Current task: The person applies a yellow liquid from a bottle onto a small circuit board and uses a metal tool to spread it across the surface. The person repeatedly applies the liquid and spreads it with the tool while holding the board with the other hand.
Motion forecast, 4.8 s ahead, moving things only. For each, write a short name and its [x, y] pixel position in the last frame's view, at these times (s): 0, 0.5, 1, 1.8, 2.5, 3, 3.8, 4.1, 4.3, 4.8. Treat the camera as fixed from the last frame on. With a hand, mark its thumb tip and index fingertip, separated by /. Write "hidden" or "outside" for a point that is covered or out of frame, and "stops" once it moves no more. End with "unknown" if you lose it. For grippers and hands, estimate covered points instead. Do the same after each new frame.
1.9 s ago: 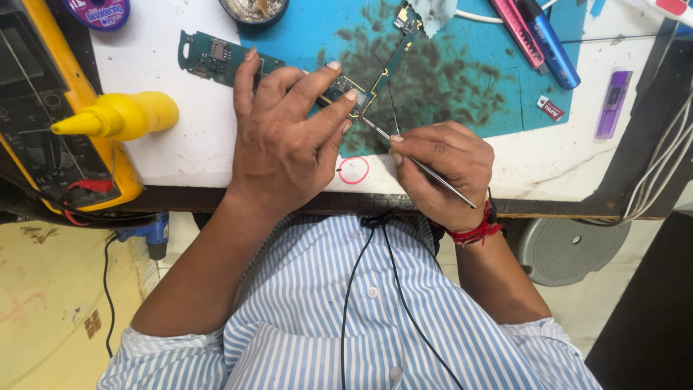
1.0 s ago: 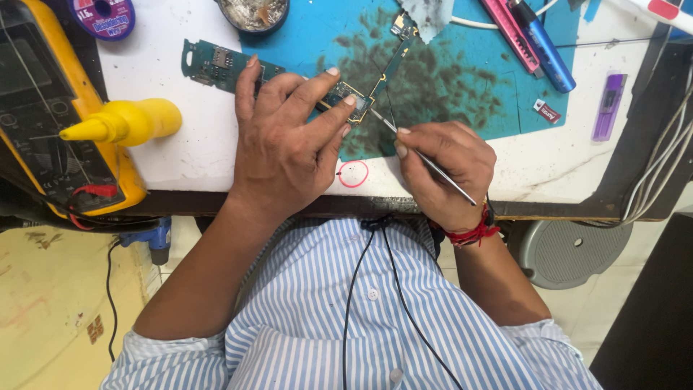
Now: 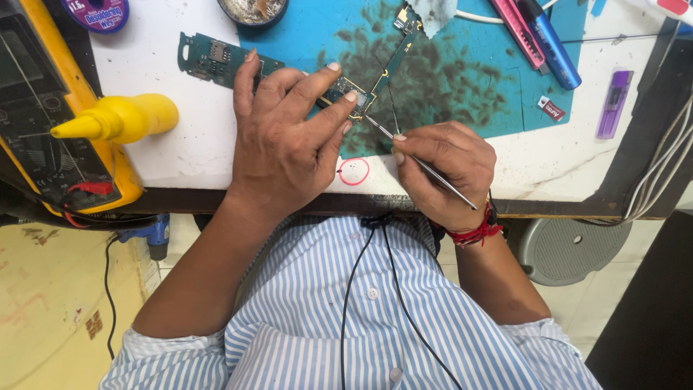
metal tweezers: [421, 164] [424, 157] [420, 166] [421, 160] [418, 163] [420, 161] [434, 162] [442, 162] [450, 152] [449, 146]
left hand: [347, 126]/[353, 100] [346, 124]/[349, 101] [342, 126]/[350, 102] [348, 127]/[345, 84] [347, 124]/[338, 92] [346, 123]/[341, 84] [359, 146]/[362, 128] [349, 138]/[346, 131] [349, 137]/[325, 139] [332, 118]/[333, 107]
right hand: [404, 154]/[399, 138] [405, 148]/[404, 135] [406, 155]/[401, 138] [401, 150]/[401, 135] [403, 154]/[399, 139] [402, 149]/[399, 134] [409, 158]/[409, 144] [422, 157]/[424, 146] [436, 144]/[437, 126] [424, 145]/[442, 116]

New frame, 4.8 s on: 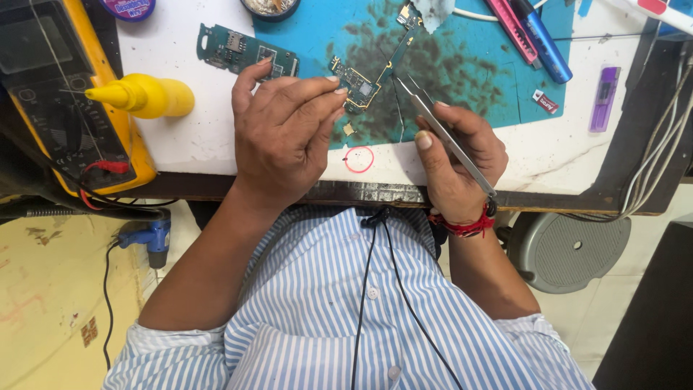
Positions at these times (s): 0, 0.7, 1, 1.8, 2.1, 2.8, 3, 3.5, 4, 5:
metal tweezers: [447, 138] [423, 147] [420, 146] [410, 162] [402, 168] [444, 136] [454, 118] [443, 115] [440, 119] [443, 122]
yellow squeeze bottle: [145, 96] [145, 96] [145, 96] [145, 96] [145, 96] [145, 96] [145, 96] [250, 104] [274, 72] [286, 65]
left hand: [340, 108]/[341, 97] [351, 120]/[338, 112] [345, 124]/[340, 115] [348, 124]/[336, 117] [349, 121]/[336, 118] [343, 162]/[308, 134] [217, 151]/[102, 147] [271, 112]/[245, 69] [248, 76]/[272, 55] [255, 74]/[275, 57]
right hand: [425, 137]/[440, 109] [395, 144]/[399, 125] [391, 143]/[396, 124] [380, 153]/[387, 134] [374, 155]/[378, 138] [413, 128]/[417, 113] [430, 115]/[431, 101] [415, 113]/[418, 97] [410, 115]/[413, 101] [413, 117]/[415, 104]

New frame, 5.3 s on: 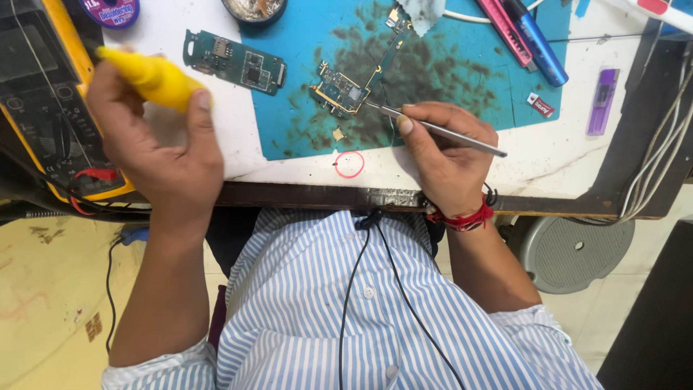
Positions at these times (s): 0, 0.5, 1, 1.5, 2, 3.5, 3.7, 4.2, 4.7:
metal tweezers: [436, 129] [423, 141] [421, 144] [417, 149] [419, 147] [421, 150] stops
yellow squeeze bottle: [156, 80] [156, 95] stops
left hand: [205, 95]/[143, 66] [223, 147]/[123, 144] [347, 123]/[349, 93] [347, 125]/[348, 96] [347, 123]/[348, 96] [345, 128]/[348, 99] [346, 133]/[348, 98] stops
right hand: [405, 122]/[409, 108] [393, 129]/[396, 117] [393, 131]/[395, 119] [393, 134]/[393, 124] [395, 131]/[396, 119] [395, 135]/[395, 125] stops

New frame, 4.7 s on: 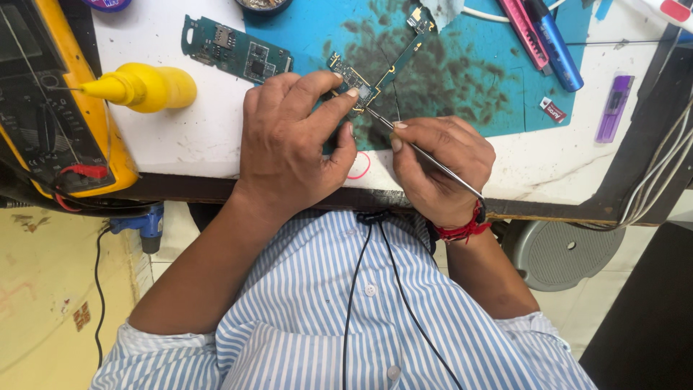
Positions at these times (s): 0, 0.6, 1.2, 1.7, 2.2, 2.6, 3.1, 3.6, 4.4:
metal tweezers: [426, 155] [418, 154] [419, 152] [418, 151] [414, 153] [410, 159] [404, 162] [408, 162] [399, 164]
left hand: [348, 131]/[352, 94] [349, 129]/[353, 94] [348, 127]/[351, 92] [348, 126]/[345, 75] stops
right hand: [399, 139]/[400, 129] [391, 140]/[393, 126] [393, 137]/[396, 126] [390, 135]/[392, 123] [385, 138]/[385, 124] [384, 142]/[382, 128] [382, 143]/[379, 131] [383, 142]/[381, 128] [380, 145]/[377, 126]

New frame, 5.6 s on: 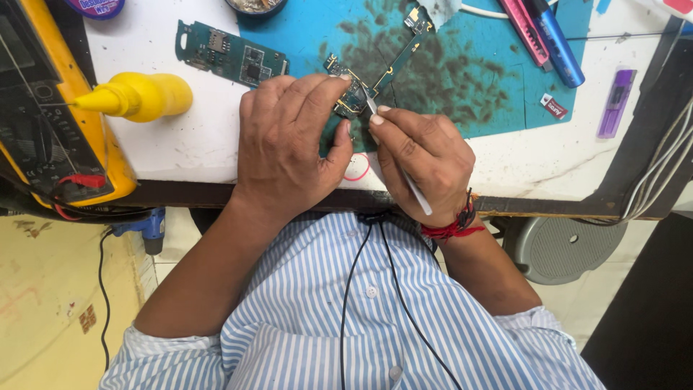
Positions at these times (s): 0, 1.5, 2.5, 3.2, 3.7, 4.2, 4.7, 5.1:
metal tweezers: [397, 156] [442, 137] [426, 148] [431, 148] [431, 149] [428, 151] [427, 154] [411, 162]
left hand: [346, 124]/[343, 78] [357, 125]/[322, 46] [360, 123]/[338, 51] stops
right hand: [378, 135]/[376, 118] [415, 130]/[420, 108] [404, 134]/[405, 120] [409, 134]/[410, 121] [408, 134]/[410, 124] [411, 131]/[412, 121] [402, 144]/[409, 127] [394, 155]/[396, 138]

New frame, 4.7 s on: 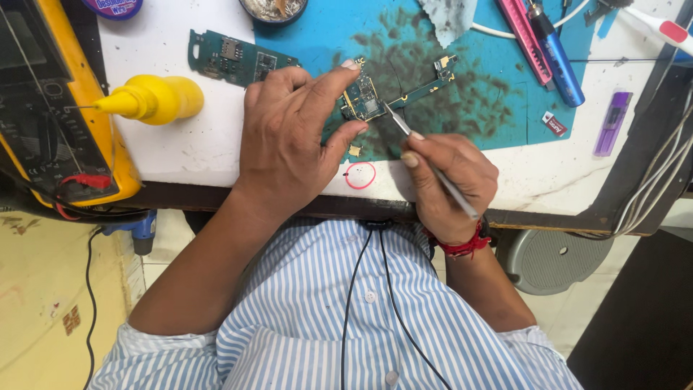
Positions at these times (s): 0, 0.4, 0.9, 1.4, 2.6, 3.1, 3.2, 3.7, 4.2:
metal tweezers: [431, 164] [416, 171] [398, 172] [403, 174] [397, 169] [433, 166] [439, 166] [439, 172] [481, 163]
left hand: [365, 129]/[353, 66] [364, 128]/[352, 64] [364, 127]/[352, 63] [364, 128]/[351, 67] [361, 125]/[348, 63] [359, 129]/[349, 66] [360, 131]/[350, 66] [365, 154]/[375, 143] [338, 145]/[302, 152]
right hand: [407, 153]/[415, 136] [399, 163]/[402, 147] [388, 167]/[383, 152] [390, 164]/[386, 150] [386, 162]/[380, 147] [413, 156]/[416, 144] [425, 157]/[426, 144] [423, 168]/[415, 156] [487, 158]/[481, 140]

